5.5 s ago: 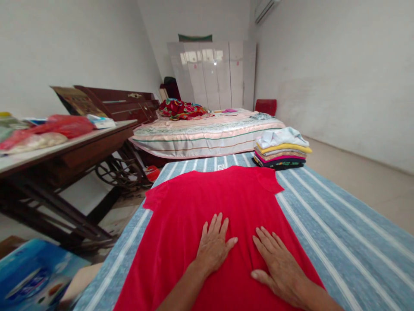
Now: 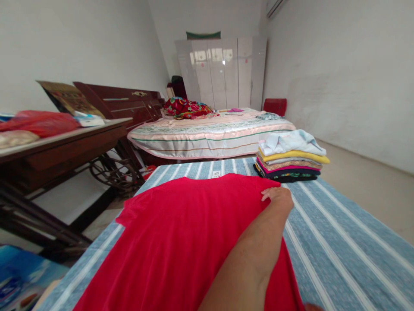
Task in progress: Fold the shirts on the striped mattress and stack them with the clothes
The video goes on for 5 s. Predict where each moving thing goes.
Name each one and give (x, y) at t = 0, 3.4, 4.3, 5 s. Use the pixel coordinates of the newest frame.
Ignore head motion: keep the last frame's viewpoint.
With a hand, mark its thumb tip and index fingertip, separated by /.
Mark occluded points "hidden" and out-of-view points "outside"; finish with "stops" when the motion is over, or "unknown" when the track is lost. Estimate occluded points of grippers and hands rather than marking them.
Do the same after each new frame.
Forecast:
red T-shirt: (197, 242) (184, 265) (163, 284) (162, 292)
left hand: (285, 205)/(278, 191) (194, 190)/(193, 189) outside outside

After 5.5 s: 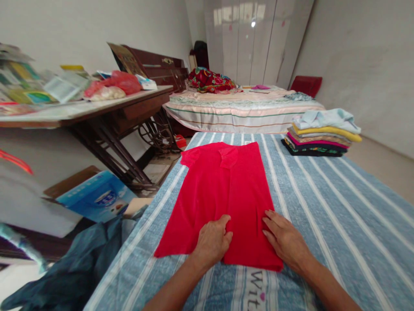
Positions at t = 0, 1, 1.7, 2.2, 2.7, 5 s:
right hand: (268, 231)/(261, 220) (246, 235)/(248, 213) (246, 235)/(248, 214) (246, 234)/(248, 214) (247, 234)/(249, 213) (232, 208)/(236, 193)

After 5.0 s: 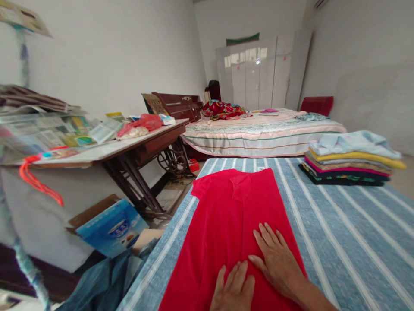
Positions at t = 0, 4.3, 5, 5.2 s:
left hand: (256, 301)/(253, 275) (282, 238)/(279, 231) (277, 235)/(276, 230) (276, 236)/(276, 229)
right hand: (250, 256)/(254, 233) (258, 251)/(249, 234) (254, 249)/(250, 231) (254, 249)/(250, 230)

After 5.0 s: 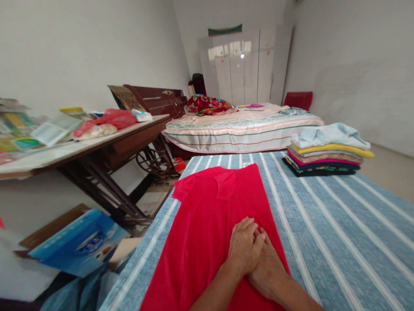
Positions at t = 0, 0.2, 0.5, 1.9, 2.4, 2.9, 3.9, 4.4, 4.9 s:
red T-shirt: (217, 226) (217, 226) (216, 227) (217, 226) (216, 226) (216, 222) (224, 197) stops
left hand: (261, 236)/(261, 229) (261, 236)/(260, 229) (260, 237)/(261, 229) (261, 237)/(261, 229) (260, 237)/(260, 228) (254, 236)/(258, 228) (247, 166)/(250, 160) (248, 165)/(252, 160) (246, 169)/(248, 164)
right hand: (239, 253)/(235, 233) (240, 252)/(234, 232) (240, 252)/(235, 232) (240, 253)/(234, 233) (240, 253)/(234, 233) (239, 258)/(231, 233) (257, 176)/(256, 172) (258, 175)/(256, 172) (255, 175)/(258, 170)

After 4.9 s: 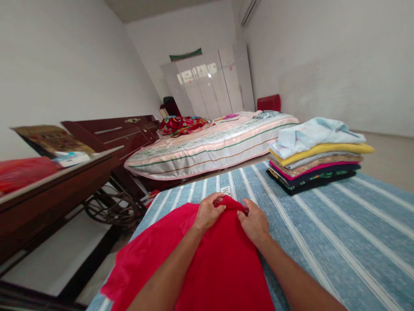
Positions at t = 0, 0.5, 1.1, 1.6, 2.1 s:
red T-shirt: (197, 272) (202, 275) (205, 272) (208, 276) (208, 274)
left hand: (224, 207)/(226, 197) (222, 215)/(223, 198) (230, 192)/(236, 188) (233, 192)/(236, 184) (232, 191)/(234, 190)

